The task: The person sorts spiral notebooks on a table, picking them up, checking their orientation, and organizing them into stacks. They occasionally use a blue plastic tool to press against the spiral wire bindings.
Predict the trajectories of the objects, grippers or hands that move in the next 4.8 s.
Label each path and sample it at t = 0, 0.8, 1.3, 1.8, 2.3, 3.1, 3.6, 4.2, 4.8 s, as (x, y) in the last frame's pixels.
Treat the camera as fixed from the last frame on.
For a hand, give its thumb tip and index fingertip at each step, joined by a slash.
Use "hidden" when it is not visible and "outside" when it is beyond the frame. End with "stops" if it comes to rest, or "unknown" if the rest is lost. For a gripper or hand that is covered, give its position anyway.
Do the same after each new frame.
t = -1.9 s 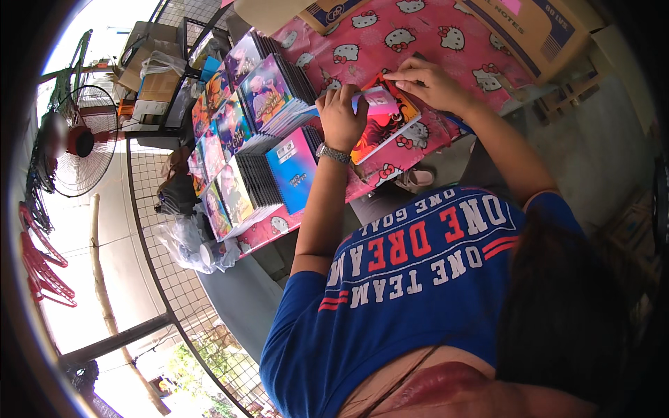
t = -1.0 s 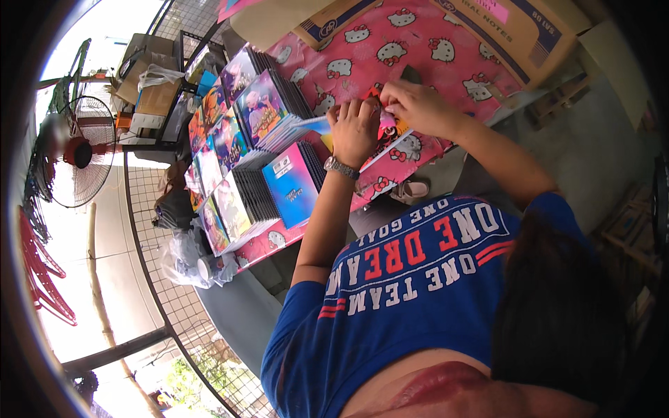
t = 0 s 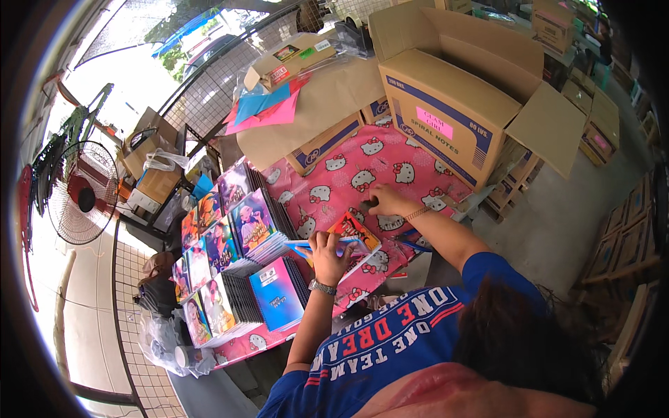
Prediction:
spiral notebook with blue and pink back cover: (324, 247) (325, 245) (331, 244) (334, 244) (333, 248) (347, 249) (347, 252) (352, 245) (341, 223)
small dark green pad: (371, 203) (357, 229) (352, 234) (345, 229) (344, 230) (335, 234) (331, 238) (331, 236) (383, 192)
left hand: (354, 244)/(338, 236) (351, 252)/(338, 238) (349, 251)/(335, 241) (340, 250)/(324, 235) (338, 251)/(324, 240) (331, 249)/(317, 239) (326, 251)/(316, 245) (331, 246)/(321, 242) (318, 237)/(315, 234)
right hand: (369, 211)/(368, 201) (369, 231)/(345, 232) (361, 237)/(344, 236) (354, 232)/(334, 232) (353, 234)/(332, 233) (343, 236)/(325, 234) (342, 239)/(325, 240) (344, 232)/(337, 231) (404, 243)/(409, 223)

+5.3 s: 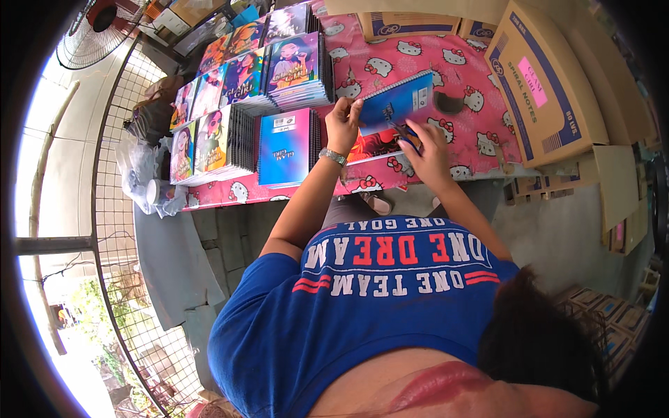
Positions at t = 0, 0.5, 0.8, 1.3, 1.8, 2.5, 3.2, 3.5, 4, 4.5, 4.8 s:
spiral notebook with blue and pink back cover: (395, 103) (401, 101) (399, 100) (293, 148) (289, 141) (288, 148) stops
blue-handled pliers: (409, 137) (378, 121) (383, 139) (456, 156) stops
left hand: (365, 104)/(361, 101) (360, 109)/(360, 102) (362, 110)/(362, 103) (302, 114)/(300, 99) (285, 145)/(272, 129) (391, 158)/(397, 141) (391, 156)/(398, 138) (395, 156)/(400, 139) (276, 230)/(272, 230) (270, 214)/(260, 214) (263, 213)/(249, 213)
right hand: (405, 144)/(413, 123) (377, 127)/(381, 108) (382, 127)/(376, 128) (465, 128)/(470, 115) (495, 110)/(502, 107) (474, 119)/(481, 111) (477, 118)/(482, 109) (476, 116)/(482, 107) (475, 116)/(488, 110) (378, 163)/(368, 141) (366, 169)/(357, 149)

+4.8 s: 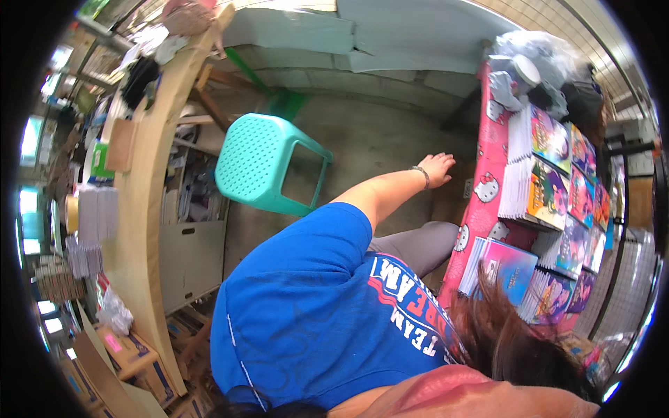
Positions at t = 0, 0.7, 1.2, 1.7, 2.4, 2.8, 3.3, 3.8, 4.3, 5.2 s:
blue paper bundle of spiral coils: hidden hidden hidden hidden (429, 101) (488, 379) (451, 385) (451, 385) (434, 389) (435, 402)
left hand: (450, 179)/(454, 160) (479, 165)/(480, 154) (472, 150)/(473, 144) (468, 148)/(471, 143) (385, 112)/(389, 108) (459, 332)/(474, 330) (456, 372)/(456, 374) (464, 367)/(465, 371) (441, 376)/(441, 375) (486, 353)/(488, 350)
right hand: (456, 315)/(473, 313) (463, 315)/(477, 317) (454, 323)/(470, 324) (444, 321)/(464, 320) (459, 310)/(479, 308) (481, 367)/(489, 363) (445, 382)/(455, 382) (446, 394)/(455, 384) (436, 403)/(441, 406) (441, 409)/(444, 413)

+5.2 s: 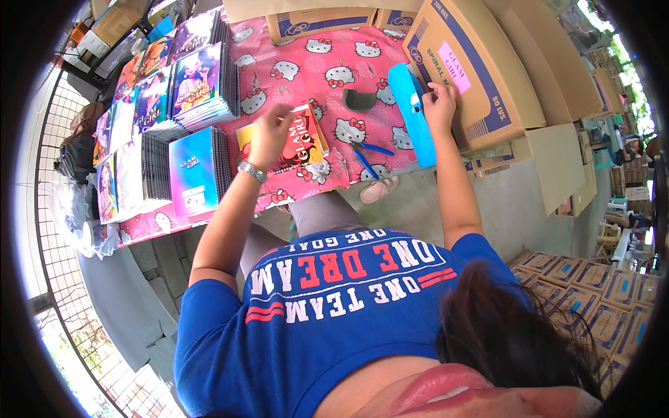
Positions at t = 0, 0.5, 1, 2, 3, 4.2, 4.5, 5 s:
spiral notebook with orange front and blue back: (284, 142) (284, 142) (284, 142) (283, 142) (266, 127) (271, 134) (260, 133) (279, 135)
small dark green pad: (359, 99) (359, 99) (359, 99) (359, 99) (359, 99) (359, 99) (358, 98) (330, 114)
black spiral wire coil: (422, 89) (361, 101) (346, 108) (340, 114) (331, 117) (315, 121) (298, 135) (310, 141)
left hand: (296, 113)/(296, 109) (369, 105)/(370, 88) (346, 117)/(352, 92) (295, 141)/(300, 128) (312, 127)/(306, 119) (305, 133)/(305, 120) (300, 138)/(298, 129) (307, 147)/(294, 134)
right hand: (426, 94)/(430, 85) (368, 113)/(369, 100) (344, 111)/(347, 95) (346, 123)/(345, 116) (332, 123)/(325, 113) (317, 132)/(315, 116) (325, 105)/(346, 95) (338, 113)/(331, 101)

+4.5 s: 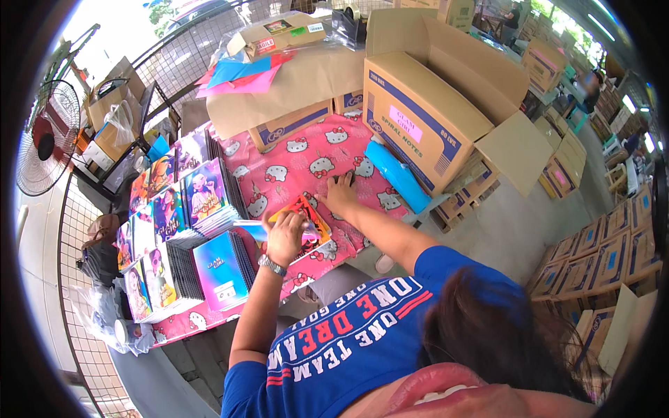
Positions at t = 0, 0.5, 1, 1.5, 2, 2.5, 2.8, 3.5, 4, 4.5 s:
spiral notebook with orange front and blue back: (272, 228) (288, 226) (291, 225) (292, 221) (294, 222) (296, 228) (301, 228) (314, 234) (316, 237) (309, 213)
small dark green pad: (343, 180) (324, 198) (325, 219) (319, 219) (330, 210) (303, 214) (305, 215) (306, 206) (296, 221) (343, 187)
black spiral wire coil: (303, 223) (314, 225) (315, 231) (315, 227) (314, 227) (310, 228) (312, 227) (317, 227) (316, 231) (307, 202)
left hand: (305, 225)/(302, 218) (313, 231)/(300, 223) (315, 237)/(304, 225) (315, 236)/(306, 221) (312, 235)/(303, 223) (297, 230)/(287, 217) (300, 232)/(291, 221) (293, 226)/(284, 214) (290, 232)/(283, 225) (283, 219)/(275, 213)
right hand: (319, 194)/(333, 180) (330, 196)/(322, 188) (335, 221)/(318, 217) (334, 220)/(316, 215) (328, 223)/(311, 219) (317, 217)/(299, 213) (317, 221)/(299, 218) (311, 209)/(294, 209) (309, 220)/(289, 216) (341, 195)/(339, 179)

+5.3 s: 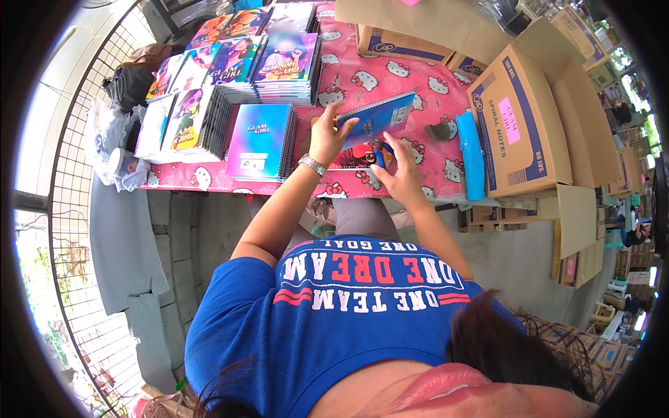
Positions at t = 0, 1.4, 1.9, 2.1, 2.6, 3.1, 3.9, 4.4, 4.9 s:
spiral notebook with orange front and blue back: (375, 119) (254, 142) (259, 138) stops
orange Glam Girl notebook: (355, 153) (355, 153) (355, 153) (355, 153) (355, 153) (355, 153) (355, 153) (355, 153) (356, 136)
blue-handled pliers: (378, 156) (413, 174) stops
blue paper bundle of spiral coils: (471, 155) (470, 151) (465, 163) (460, 161) (448, 156) (460, 155) (472, 164) stops
black spiral wire coil: (375, 104) (284, 144) stops
left hand: (351, 119)/(346, 114) (224, 157)/(216, 152) (226, 161)/(219, 156) (264, 137)/(260, 129) (334, 150)/(336, 146) (351, 159)/(353, 155) (345, 168)/(346, 164) (362, 170)/(365, 160) (355, 156)/(360, 148)
right hand: (378, 165)/(390, 136) (481, 145)/(484, 139) (478, 145)/(479, 146) (472, 142)/(484, 141) (438, 155)/(437, 154) (476, 148)/(477, 148) (461, 156)/(467, 159) (447, 152)/(458, 157) (451, 146)/(450, 135)

